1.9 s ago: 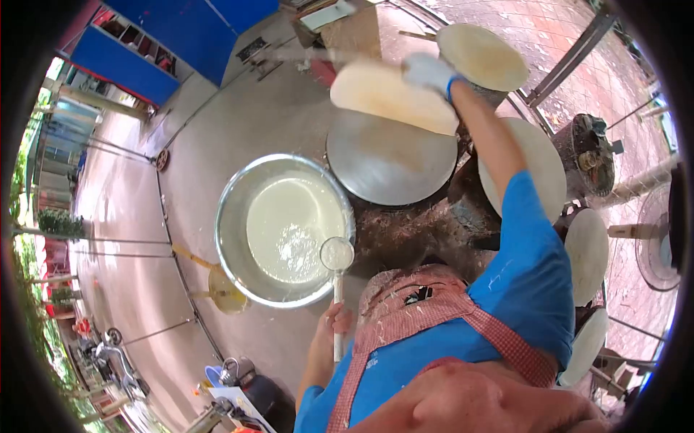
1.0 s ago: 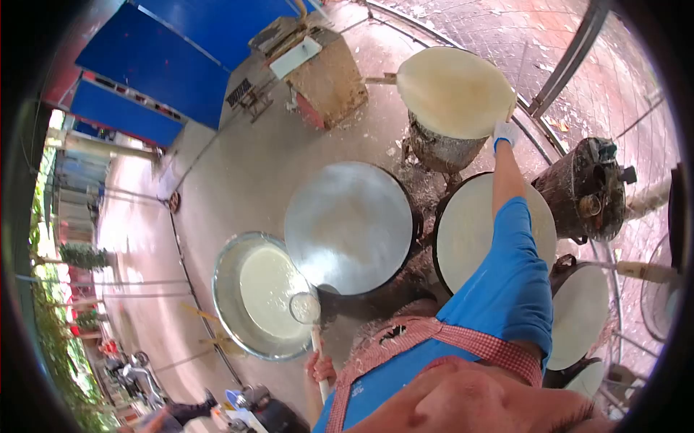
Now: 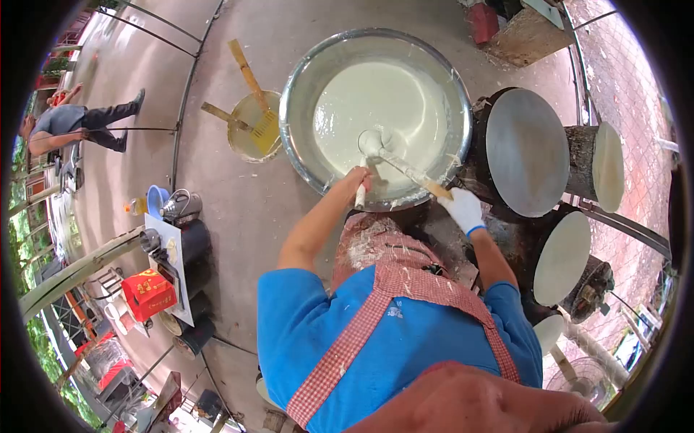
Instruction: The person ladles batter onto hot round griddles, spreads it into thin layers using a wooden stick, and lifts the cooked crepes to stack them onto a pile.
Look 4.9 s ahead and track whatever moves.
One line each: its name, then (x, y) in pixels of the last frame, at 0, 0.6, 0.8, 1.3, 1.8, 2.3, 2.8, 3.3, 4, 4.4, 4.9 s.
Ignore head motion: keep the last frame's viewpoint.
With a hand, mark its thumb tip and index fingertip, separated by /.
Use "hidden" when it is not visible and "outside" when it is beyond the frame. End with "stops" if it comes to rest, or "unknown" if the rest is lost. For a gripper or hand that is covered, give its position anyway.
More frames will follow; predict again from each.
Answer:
metal ladle with white handle: (365, 165) (252, 49) (317, 57) (393, 179) (547, 177) (554, 139) (470, 141) (460, 146) (430, 177) (413, 197) (407, 214)
long wooden spreading stick: (414, 175) (566, 93) (471, 90) (450, 211) (565, 248) (559, 189) (563, 192) (542, 156) (548, 165) (541, 164) (539, 180)
left hand: (368, 171)/(365, 176) (342, 179)/(323, 31) (324, 137)/(314, 120) (388, 180)/(381, 189) (540, 185)/(538, 184) (537, 144)/(554, 132) (457, 163)/(467, 136) (440, 170)/(453, 143) (434, 208)/(421, 177) (415, 226)/(409, 208) (412, 242)/(405, 228)
right hand: (443, 201)/(455, 201) (561, 205)/(573, 191) (493, 200)/(494, 186) (466, 259)/(467, 250) (538, 291)/(547, 286) (543, 225)/(545, 221) (548, 205)/(547, 202) (531, 196)/(530, 191) (548, 205)/(543, 202) (550, 201)/(546, 198) (557, 215)/(553, 215)

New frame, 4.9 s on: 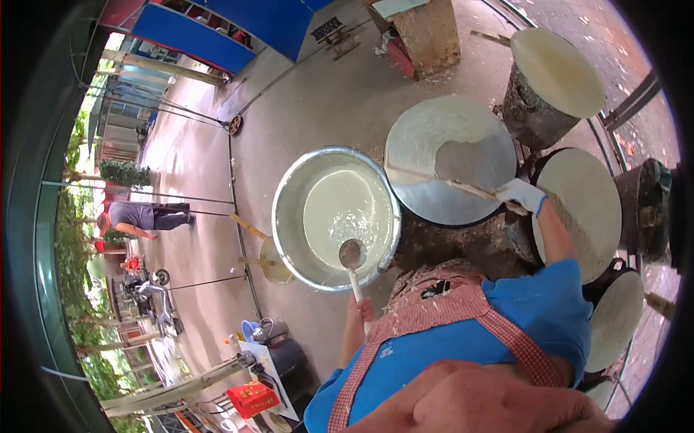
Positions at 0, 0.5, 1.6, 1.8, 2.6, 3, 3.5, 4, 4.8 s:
metal ladle with white handle: (355, 284) (355, 297) (327, 316) (326, 318) (349, 310) (363, 301) (347, 306) (340, 305) (369, 237)
long wooden spreading stick: (450, 182) (459, 194) (459, 232) (458, 238) (495, 221) (509, 201) (486, 201) (466, 209) (482, 206)
left hand: (366, 302)/(362, 293) (356, 308)/(360, 317) (324, 320)/(320, 334) (326, 329)/(322, 336) (347, 327)/(343, 334) (361, 316)/(357, 325) (344, 317)/(342, 325) (338, 315)/(334, 322) (370, 239)/(368, 249)
right hand: (499, 194)/(498, 197) (512, 191)/(512, 193) (456, 276)/(463, 270) (463, 271)/(468, 268) (497, 253)/(501, 249) (507, 231)/(511, 225) (497, 218)/(496, 212) (470, 243)/(471, 237) (502, 241)/(509, 237)

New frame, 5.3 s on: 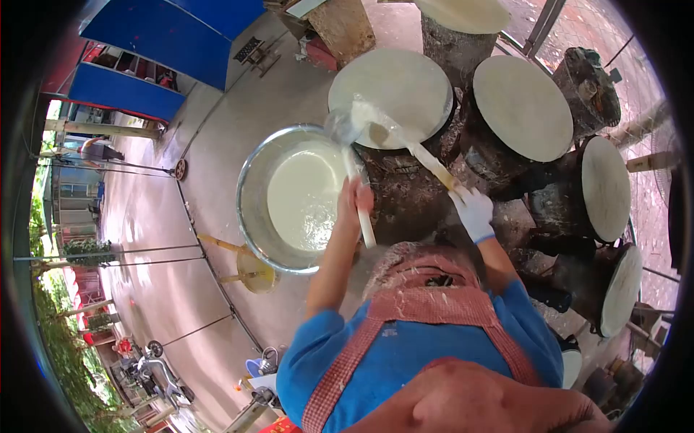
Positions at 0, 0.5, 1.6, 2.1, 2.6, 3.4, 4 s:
metal ladle with white handle: (352, 171) (435, 191) (559, 227) (569, 275) (568, 319) (549, 297) (533, 330)
long wooden spreading stick: (418, 152) (520, 196) (634, 263) (567, 394) outside (532, 394) (486, 388)
thin round crepe: (621, 290) (621, 290) (622, 293) (622, 375) outside stops
left hand: (359, 173)/(360, 184) (427, 211)/(443, 201) (552, 225)/(553, 230) (560, 275)/(558, 274) (566, 316)/(561, 323) (548, 296)/(547, 301) (533, 326)/(529, 334)
right hand: (451, 192)/(454, 185) (515, 251)/(529, 243) (624, 297)/(623, 299) (605, 413)/(605, 412) outside (506, 399)/(498, 400) (448, 401)/(446, 406)

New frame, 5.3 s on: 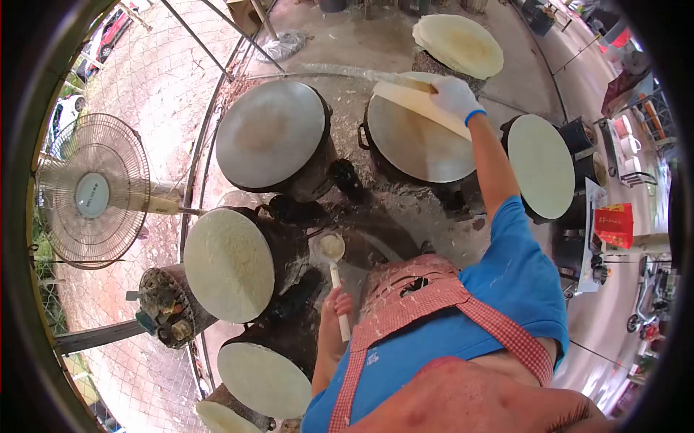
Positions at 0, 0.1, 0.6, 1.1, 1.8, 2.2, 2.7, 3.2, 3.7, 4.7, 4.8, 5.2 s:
metal ladle with white handle: (336, 281) (336, 282) (350, 273) (380, 235) (390, 237) (385, 248) (360, 292) (387, 329) (471, 414) (464, 432) outside outside
long wooden spreading stick: (374, 76) (375, 68) outside (466, 14) (520, 37) (405, 133) (496, 162) (373, 193) (389, 410) (438, 428) outside outside
thin round crepe: (423, 106) (425, 100) (451, 51) (460, 27) (458, 45) stops
left hand: (335, 288)/(341, 281) (335, 289)/(341, 282) (352, 279)/(357, 272) (378, 253)/(384, 244) (391, 247)/(397, 237) (384, 258)/(392, 246) (361, 301)/(367, 293) (393, 334)/(400, 331) (479, 407)/(468, 412) outside/(460, 431) outside outside
right hand: (435, 93)/(438, 91) (436, 84)/(439, 82) (453, 10)/(455, 12) (511, 41)/(508, 46) (507, 58)/(508, 64) (448, 144)/(456, 150) (483, 176)/(478, 190) (430, 214)/(426, 202) (395, 385)/(383, 386) (432, 418)/(422, 417) outside outside

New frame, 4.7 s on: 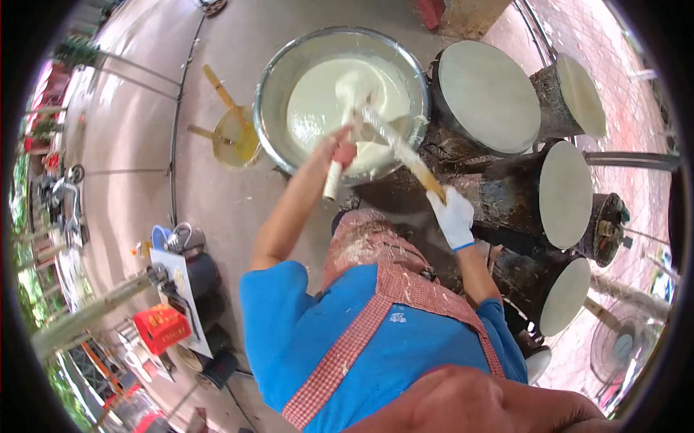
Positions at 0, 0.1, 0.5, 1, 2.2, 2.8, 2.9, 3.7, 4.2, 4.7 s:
metal ladle with white handle: (345, 128) (344, 107) (369, 34) (550, 261) (555, 393) (550, 335) (551, 337) (552, 331) stops
long wooden spreading stick: (403, 152) (428, 142) (453, 88) (534, 297) (506, 402) (523, 390) (512, 400) (518, 400) (531, 389) (529, 381)
left hand: (346, 128)/(352, 131) (346, 108)/(356, 110) (356, 75)/(362, 70) (545, 259)/(547, 267) (548, 386)/(556, 392) (544, 326)/(552, 331) (546, 328)/(554, 335) (544, 334)/(555, 327) (541, 338)/(549, 327) (541, 336)/(549, 323)
right hand: (431, 194)/(443, 192) (450, 186)/(462, 181) (483, 184)/(482, 178) (504, 336)/(502, 331) (496, 398)/(493, 400) (513, 391)/(510, 390) (507, 396)/(505, 395) (507, 403)/(505, 398) stops

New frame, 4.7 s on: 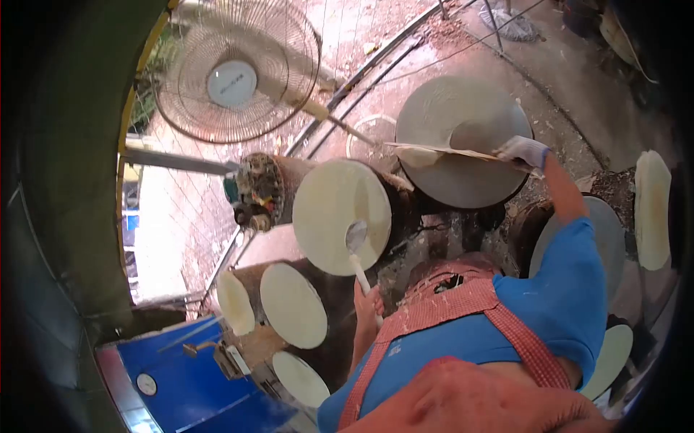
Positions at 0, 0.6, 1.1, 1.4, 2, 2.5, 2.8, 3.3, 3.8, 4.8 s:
metal ladle with white handle: (359, 271) (347, 287) (332, 295) (329, 300) (343, 290) (353, 271) (351, 273) (338, 281) (352, 264) (387, 256)
long wooden spreading stick: (450, 152) (508, 200) (457, 231) (433, 228) (499, 186) (485, 215) (520, 146) (494, 190) (486, 146) (440, 222)
left hand: (378, 289)/(364, 274) (359, 301)/(347, 285) (341, 313)/(334, 292) (337, 316)/(331, 298) (351, 307)/(346, 290) (361, 293)/(356, 280) (359, 294)/(355, 282) (345, 292)/(342, 296) (354, 270)/(347, 281) (386, 262)/(394, 262)
right hand: (504, 158)/(498, 159) (556, 239)/(554, 239) (462, 268)/(470, 262) (448, 258)/(455, 251) (497, 233)/(501, 228) (496, 244)/(500, 237) (528, 169)/(528, 164) (496, 221)/(494, 216) (516, 197)/(519, 191) (472, 277)/(481, 273)

